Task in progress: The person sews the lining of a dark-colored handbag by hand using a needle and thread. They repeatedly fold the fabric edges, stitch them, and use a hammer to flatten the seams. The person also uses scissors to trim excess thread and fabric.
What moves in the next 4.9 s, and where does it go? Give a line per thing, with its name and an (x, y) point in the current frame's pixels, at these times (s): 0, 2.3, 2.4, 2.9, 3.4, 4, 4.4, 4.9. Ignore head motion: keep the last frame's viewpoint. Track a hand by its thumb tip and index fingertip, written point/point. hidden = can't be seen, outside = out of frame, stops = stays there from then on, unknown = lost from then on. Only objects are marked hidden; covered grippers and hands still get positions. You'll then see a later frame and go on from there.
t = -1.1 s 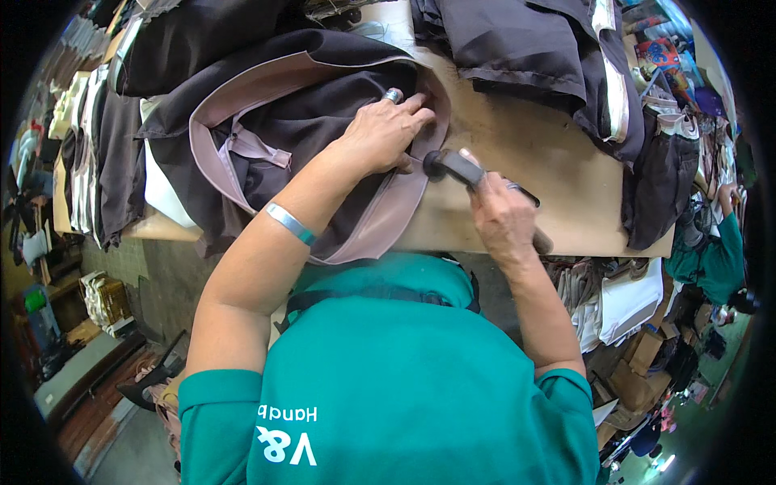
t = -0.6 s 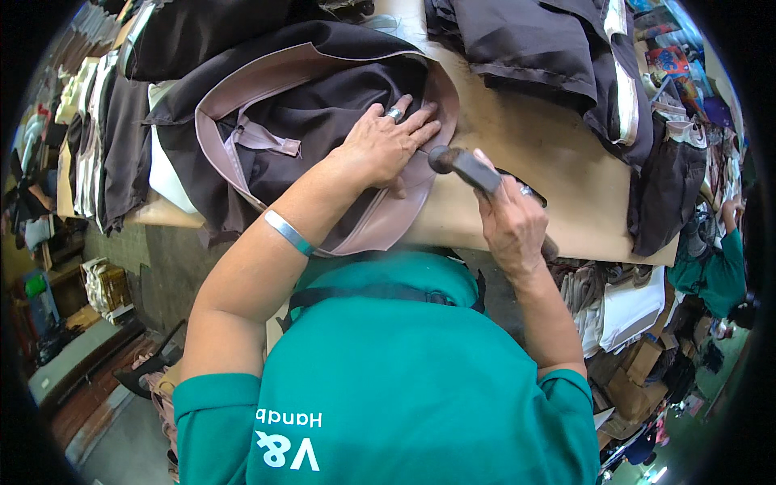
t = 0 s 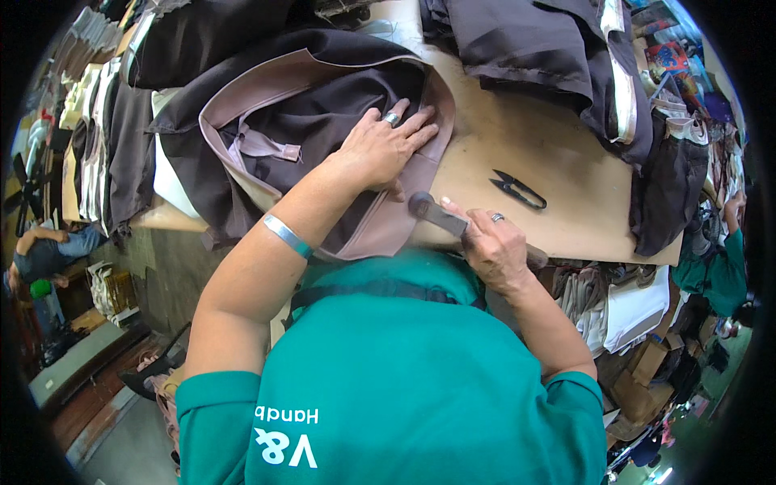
dark bag lining with pink trim and pocket: (303, 137) outside (217, 3) (246, 10) stops
dark bag lining with pink and white trim: (131, 152) (131, 152) (131, 152) (131, 152) (126, 131) (91, 117) (259, 102) (239, 135)
claw hammer with wooden handle: (470, 230) (550, 192) stops
left hand: (392, 194)/(433, 127) (79, 79)/(80, 78) (88, 73)/(90, 69) (119, 143)/(113, 142) (125, 130)/(123, 124) (96, 184)/(91, 150) (147, 135)/(143, 86) (214, 111)/(216, 67)

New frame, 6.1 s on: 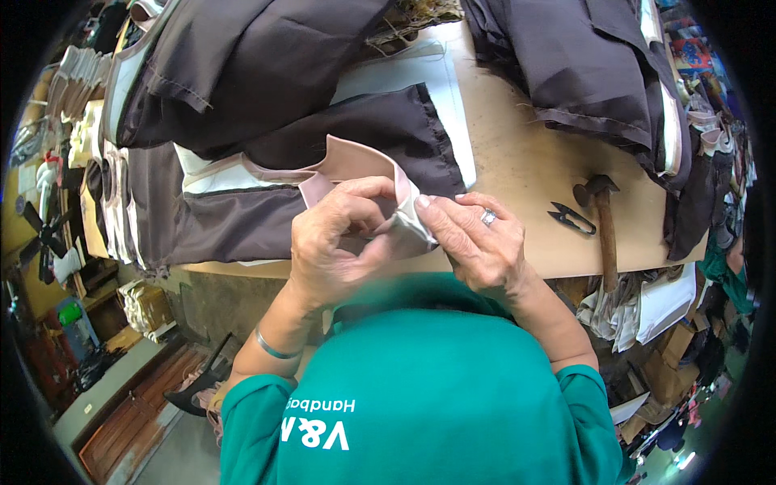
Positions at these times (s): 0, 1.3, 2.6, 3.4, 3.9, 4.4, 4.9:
dark bag lining with pink and white trim: (315, 188) (332, 204) (345, 199) (355, 209) (325, 247) (345, 228) (354, 213)
black thread snips: (572, 219) (517, 243) (499, 255) (568, 213) stops
left hand: (389, 231)/(380, 221) (464, 244)/(455, 217) (467, 254)/(464, 234) (363, 274)/(350, 259) (304, 314)/(314, 297) (344, 299)/(363, 289) (388, 321)/(391, 295)
right hand: (435, 234)/(422, 204) (531, 212)/(488, 217) (494, 223)/(474, 239) (479, 224)/(491, 222) (443, 297)/(434, 265) (391, 279)/(393, 268) (404, 314)/(396, 269)

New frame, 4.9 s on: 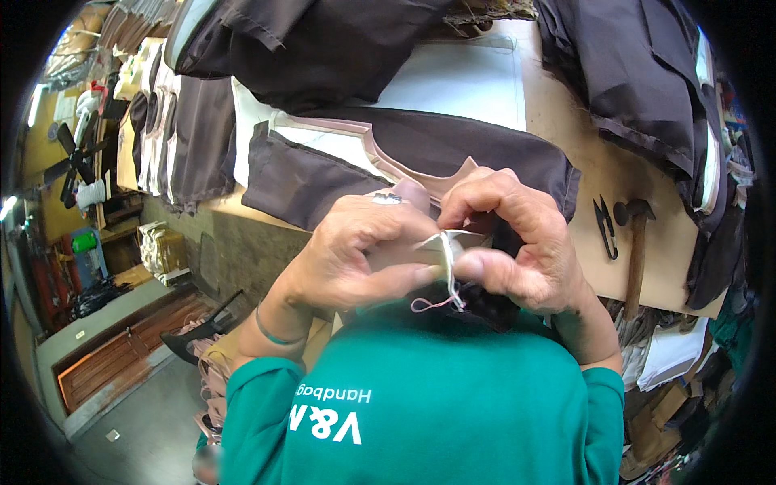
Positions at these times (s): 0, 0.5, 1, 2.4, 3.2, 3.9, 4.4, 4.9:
left hand: (427, 278)/(438, 251) (453, 289)/(450, 259) (453, 253)/(454, 235) (438, 219)/(425, 246) (407, 238)/(412, 230) (442, 267)/(426, 266) (439, 260)/(432, 265) (441, 284)/(414, 261)
right hand: (451, 267)/(451, 220) (460, 286)/(454, 225) (460, 265)/(483, 231) (459, 222)/(462, 210) (471, 227)/(474, 214) (458, 231)/(465, 221) (454, 234)/(461, 224) (460, 237)/(463, 218)

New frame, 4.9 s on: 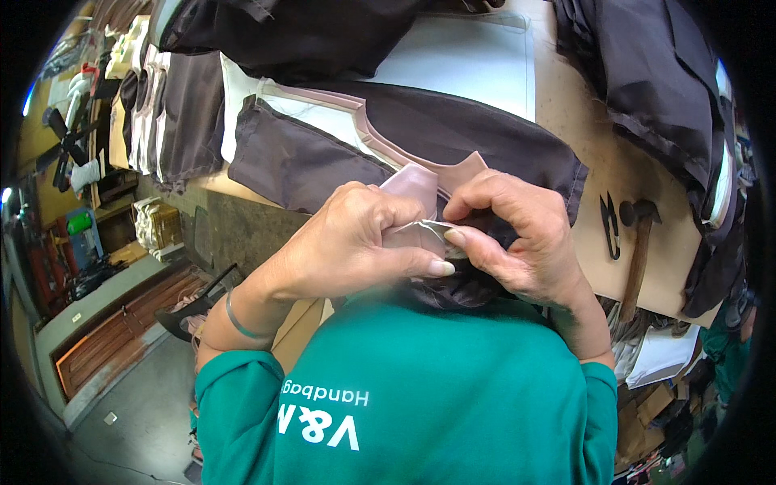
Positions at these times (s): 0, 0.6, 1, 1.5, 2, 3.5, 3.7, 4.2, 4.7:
left hand: (434, 279)/(405, 253) (423, 230)/(403, 240) (413, 208)/(414, 214) (403, 228)/(400, 210) (425, 252)/(438, 241) (403, 232)/(427, 208) (421, 241)/(427, 215) (422, 234)/(424, 221) (401, 234)/(422, 213)
right hand: (456, 231)/(461, 211) (460, 219)/(465, 210) (463, 218)/(467, 207) (467, 219)/(470, 205) (473, 222)/(466, 221) (461, 243)/(464, 242) (463, 241)/(465, 241) (464, 240)/(466, 241) (458, 245)/(461, 237)

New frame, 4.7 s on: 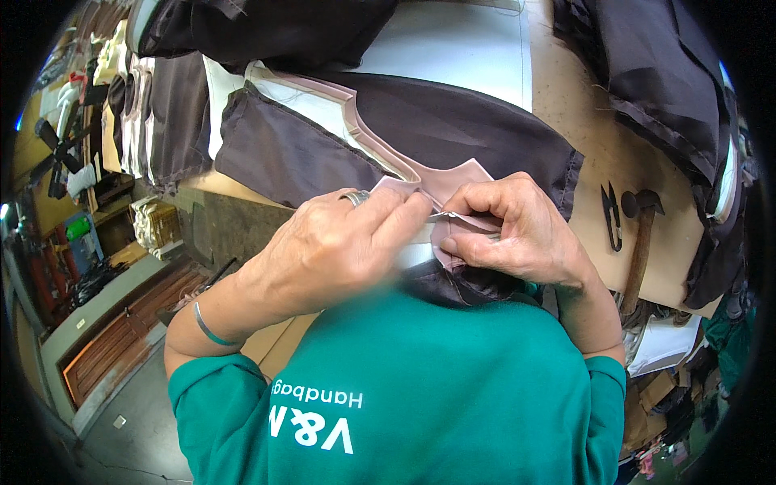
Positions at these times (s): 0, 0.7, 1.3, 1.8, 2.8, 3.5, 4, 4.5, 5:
left hand: (390, 233)/(411, 211) (395, 234)/(417, 216) (415, 242)/(417, 210) (412, 244)/(417, 233) (430, 247)/(431, 226) (414, 266)/(433, 253) (414, 269)/(432, 251) (421, 263)/(429, 254) (417, 271)/(419, 253)
right hand: (450, 244)/(453, 234) (448, 238)/(452, 237) (448, 245)/(441, 221) (451, 251)/(452, 221) (449, 258)/(458, 223) (465, 243)/(465, 243) (454, 250)/(459, 248) (450, 251)/(454, 250) (460, 255)/(462, 252)

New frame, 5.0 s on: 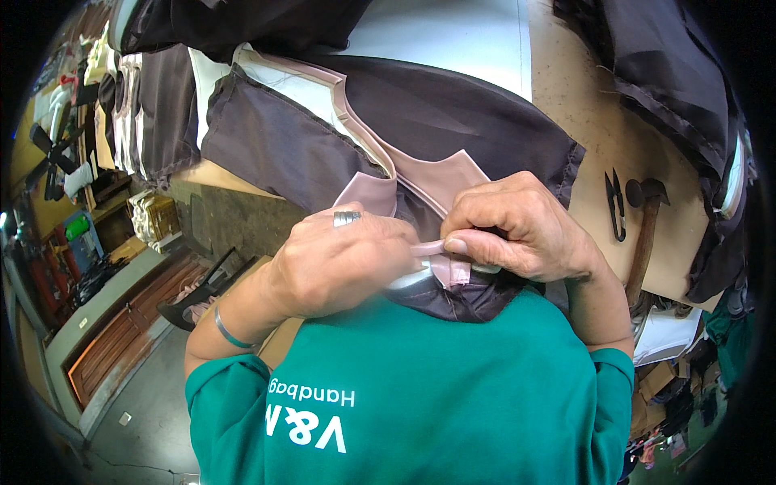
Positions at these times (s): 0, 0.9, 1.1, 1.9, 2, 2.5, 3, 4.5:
dark bag lining with pink and white trim: (386, 154) (384, 153) (385, 153) (385, 153) (384, 154) (384, 155) (387, 156) (469, 133)
left hand: (407, 263)/(408, 244) (404, 257)/(410, 263) (407, 256)/(411, 249) (423, 256)/(418, 255) (422, 255)/(418, 253) (417, 261)/(413, 252) (420, 269)/(420, 260) (559, 203)/(577, 172)
right hand: (453, 246)/(456, 243) (468, 246)/(473, 245) (468, 250)/(472, 247) (454, 253)/(461, 248) (454, 254)/(461, 248) (451, 252)/(462, 246) (449, 268)/(467, 257) (604, 214)/(609, 198)

